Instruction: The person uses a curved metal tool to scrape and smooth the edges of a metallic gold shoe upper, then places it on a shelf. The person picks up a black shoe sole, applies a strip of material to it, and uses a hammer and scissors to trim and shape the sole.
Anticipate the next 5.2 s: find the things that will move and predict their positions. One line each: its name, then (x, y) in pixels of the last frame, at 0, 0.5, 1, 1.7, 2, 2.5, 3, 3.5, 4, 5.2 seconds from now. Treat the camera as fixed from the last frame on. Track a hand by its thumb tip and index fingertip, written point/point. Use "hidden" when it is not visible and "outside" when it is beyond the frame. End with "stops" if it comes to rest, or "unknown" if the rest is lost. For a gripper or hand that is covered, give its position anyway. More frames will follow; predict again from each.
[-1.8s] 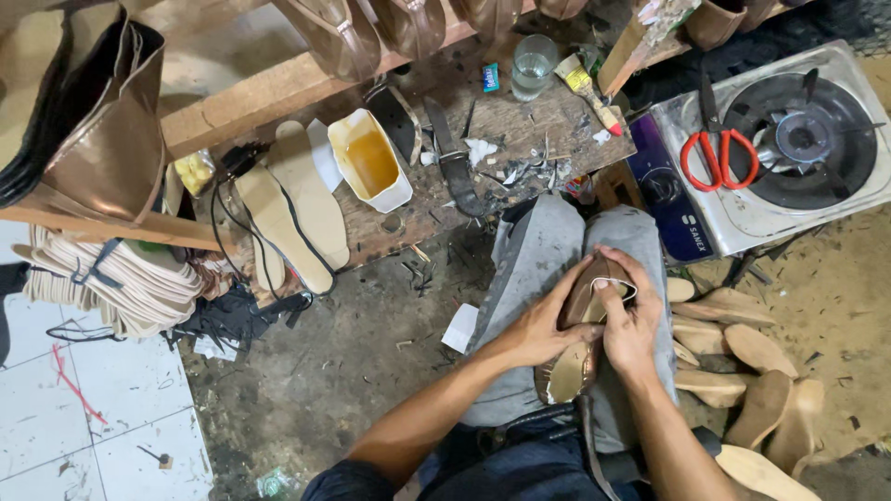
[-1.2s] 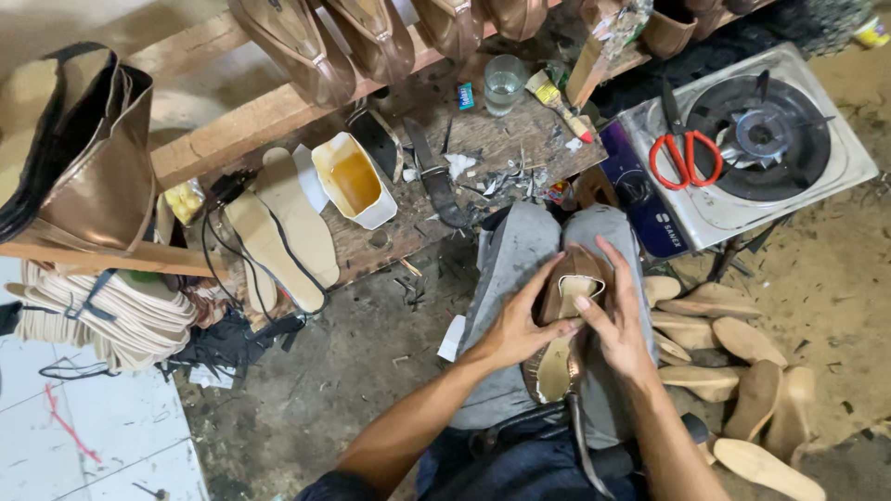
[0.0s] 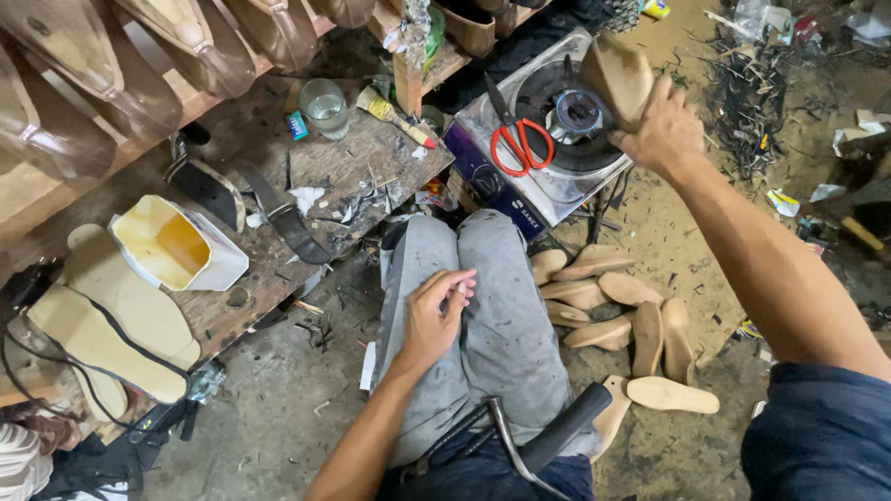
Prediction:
metallic gold shoe on a wooden last: (621, 84) (621, 91) (603, 122) (443, 259) (458, 326) (460, 353) (445, 307) (460, 343) (467, 343) (468, 337)
black metal lasting pincers: (457, 438) (457, 438) (457, 438) (457, 438) (457, 438) (457, 438) (424, 442) (516, 360) (514, 346) (505, 308)
left hand: (462, 284)/(475, 271) (457, 283)/(470, 271) (454, 277)/(463, 260) (466, 298)/(409, 204) (469, 350)/(439, 266) (474, 375)/(449, 322) (455, 289)/(416, 205) (469, 260)/(473, 268) (474, 257)/(491, 287) (470, 246)/(479, 265)
right hand: (604, 135)/(662, 81) (632, 148)/(660, 73) (599, 117)/(583, 126) (481, 375)/(482, 362) (442, 449)/(440, 420) (469, 406)/(468, 368) (445, 447)/(438, 427) (508, 393)/(504, 390) (503, 363)/(511, 374) (543, 329)/(542, 322)

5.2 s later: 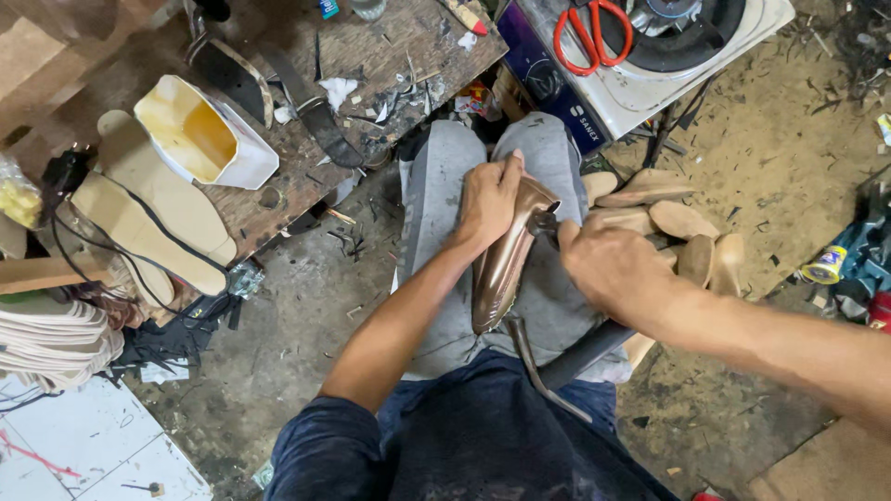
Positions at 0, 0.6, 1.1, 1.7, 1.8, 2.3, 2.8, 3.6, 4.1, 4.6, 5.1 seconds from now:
metallic gold shoe on a wooden last: (507, 253) (501, 251) (501, 253) (503, 255) (503, 254) (501, 254) (495, 245) (469, 202) (448, 228) (445, 240) (444, 244)
black metal lasting pincers: (548, 227) (551, 221) (559, 216) (567, 219) (567, 220) (576, 222) (560, 213) (523, 266) (506, 290) (471, 290) (462, 296)
left hand: (519, 154)/(525, 178) (511, 154)/(518, 179) (508, 150)/(518, 177) (510, 151)/(521, 179) (512, 154)/(524, 182) (509, 154)/(524, 184) (503, 134)/(521, 172) (434, 116)/(474, 172) (381, 158)/(425, 208) (367, 185)/(407, 225) (365, 198)/(401, 238)
right hand: (591, 250)/(591, 243) (600, 237)/(592, 219) (619, 245)/(585, 214) (578, 247)/(593, 227) (573, 251)/(587, 229) (571, 249)/(576, 235) (542, 235)/(571, 235) (530, 276)/(547, 262) (496, 303)/(515, 280) (479, 307)/(487, 288) (465, 317)/(484, 299)

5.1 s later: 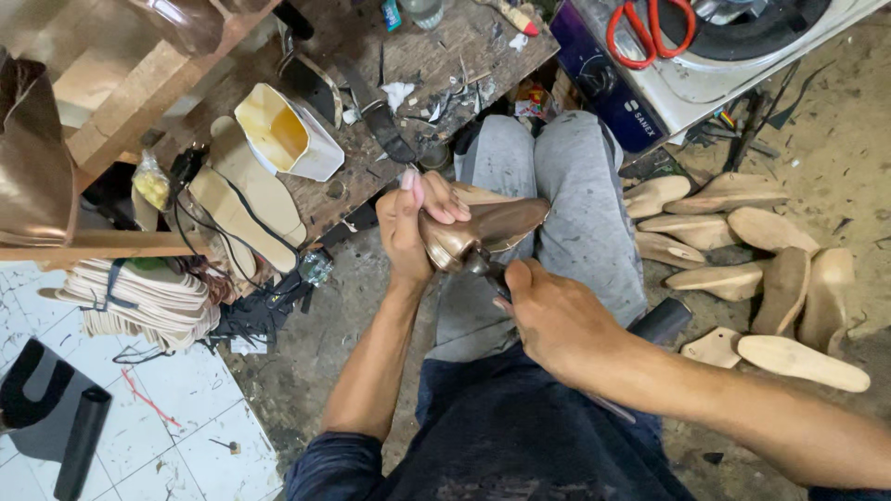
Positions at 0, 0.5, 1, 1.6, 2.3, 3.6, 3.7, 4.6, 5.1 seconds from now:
metallic gold shoe on a wooden last: (480, 227) (477, 229) (469, 231) (488, 199) (574, 188) (566, 192) (575, 187) (566, 195) (534, 183)
black metal lasting pincers: (490, 273) (487, 278) (484, 281) (495, 347) stops
cobbler's hammer with curved metal head and black handle: (643, 334) (643, 334) (643, 334) (586, 359) (556, 239) (672, 338) (522, 226) (551, 226) (632, 176)
left hand: (409, 181)/(441, 220) (401, 184)/(434, 224) (393, 194)/(423, 233) (363, 145)/(391, 171) (451, 121)/(479, 146) (446, 125)/(480, 144) (446, 127)/(481, 145) (439, 130)/(468, 149) (416, 126)/(452, 121)
right hand: (502, 303)/(522, 287) (494, 309)/(513, 292) (491, 312)/(504, 291) (593, 372)/(585, 325) (543, 249)/(567, 237) (552, 272)/(556, 241) (540, 258)/(549, 231) (531, 244)/(537, 247) (600, 195)/(615, 177)

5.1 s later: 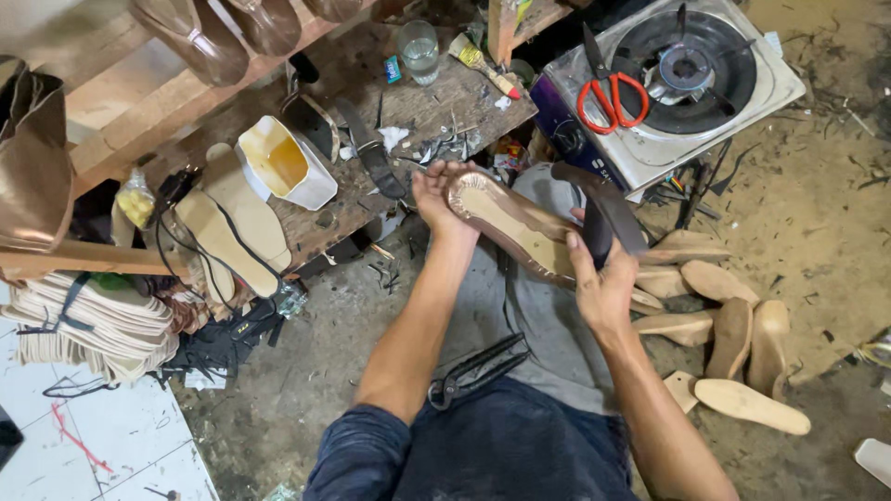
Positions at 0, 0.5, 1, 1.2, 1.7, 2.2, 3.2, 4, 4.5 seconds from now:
metallic gold shoe on a wooden last: (512, 225) (526, 236) (525, 231) (524, 232) (523, 231) (509, 247) (499, 255) (510, 268) (527, 241)
cobbler's hammer with curved metal head and black handle: (601, 218) (623, 312) (614, 263) (661, 293) (592, 277) (566, 256) (605, 253) (558, 394) (557, 384)
left hand: (408, 167)/(442, 165) (552, 248)/(545, 174) (551, 245)/(532, 203) (545, 243)/(524, 207) (547, 246)/(520, 208) (543, 253)/(537, 198) (540, 248)/(526, 204) (532, 223)/(520, 174) (542, 210)/(512, 128)
right hand: (573, 237)/(585, 222) (581, 312)/(583, 300) (587, 298)/(602, 286) (602, 303)/(606, 286) (572, 289)/(589, 283) (562, 292)/(588, 278) (583, 280)/(589, 267) (582, 346)/(591, 331) (530, 257)/(558, 195)

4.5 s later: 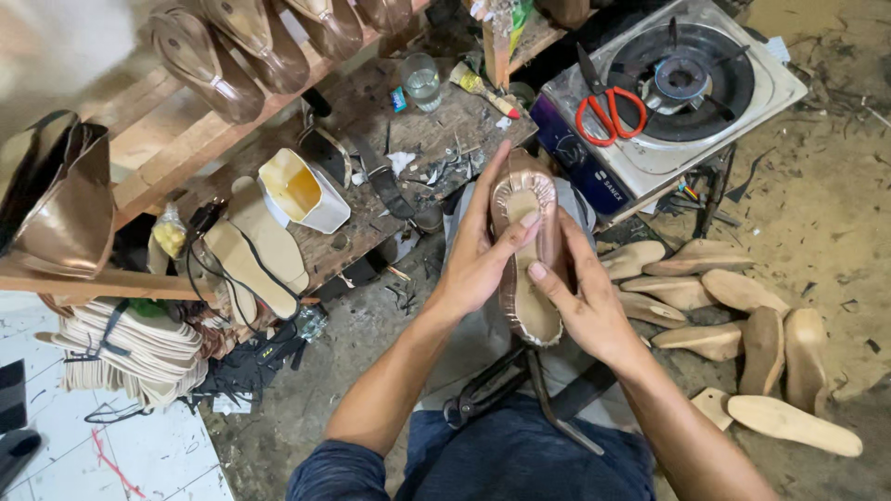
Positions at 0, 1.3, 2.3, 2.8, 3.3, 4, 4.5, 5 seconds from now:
metallic gold shoe on a wooden last: (528, 253) (506, 223) (509, 237) (497, 235) (504, 211) (531, 231) (528, 224) (529, 222)
cobbler's hammer with curved metal head and black handle: (571, 398) (571, 398) (571, 398) (571, 398) (571, 398) (571, 391) (516, 263) (411, 232)
left hand: (538, 221)/(506, 147) (521, 268)/(512, 203) (510, 278)/(510, 226) (502, 271)/(496, 221) (506, 244)/(493, 188) (501, 239)/(447, 190) (504, 237)/(453, 195) (494, 237)/(448, 197)
right hand: (532, 268)/(557, 208) (524, 262)/(521, 197) (516, 271)/(516, 217) (508, 265)/(505, 212) (519, 246)/(520, 185) (609, 430)/(570, 385) (527, 303)/(526, 289) (463, 254)/(468, 251)

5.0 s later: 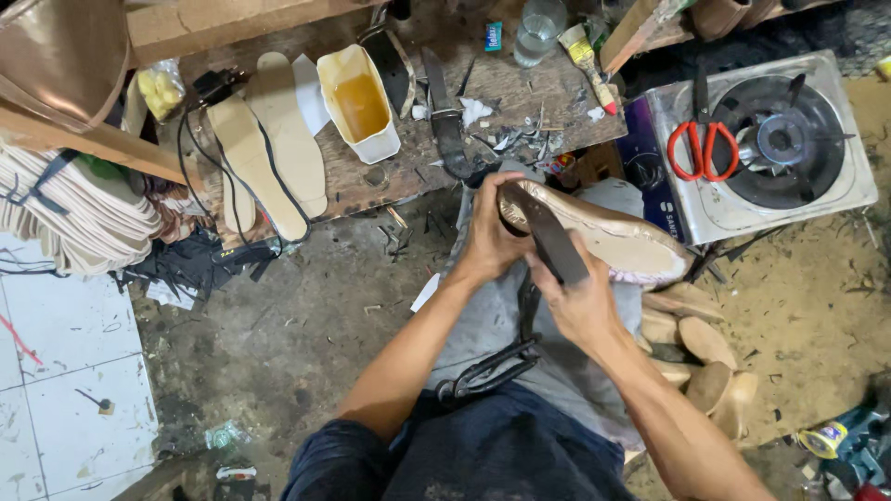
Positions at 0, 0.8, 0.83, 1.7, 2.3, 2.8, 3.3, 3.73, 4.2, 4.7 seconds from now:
metallic gold shoe on a wooden last: (599, 235) (609, 239) (608, 238) (626, 260) (656, 274) (639, 270) (637, 272) (634, 276) (633, 277) (618, 281)
cobbler's hammer with curved metal head and black handle: (551, 239) (566, 253) (570, 253) (645, 440) stops
left hand: (555, 236)/(520, 175) (562, 239)/(527, 178) (561, 237)/(529, 176) (599, 267)/(606, 214) (668, 333)/(718, 270) (656, 331)/(688, 211) (646, 317)/(689, 222) (643, 316)/(687, 225) (657, 333)/(683, 228) (653, 255)/(663, 192)
right hand: (547, 258)/(551, 256) (547, 289)/(560, 281) (547, 282)/(560, 275) (610, 298)/(669, 248) (618, 312)/(693, 252) (625, 304)/(669, 238) (607, 298)/(669, 239) (603, 304)/(667, 242) (611, 308)/(661, 242) (568, 344)/(619, 255)

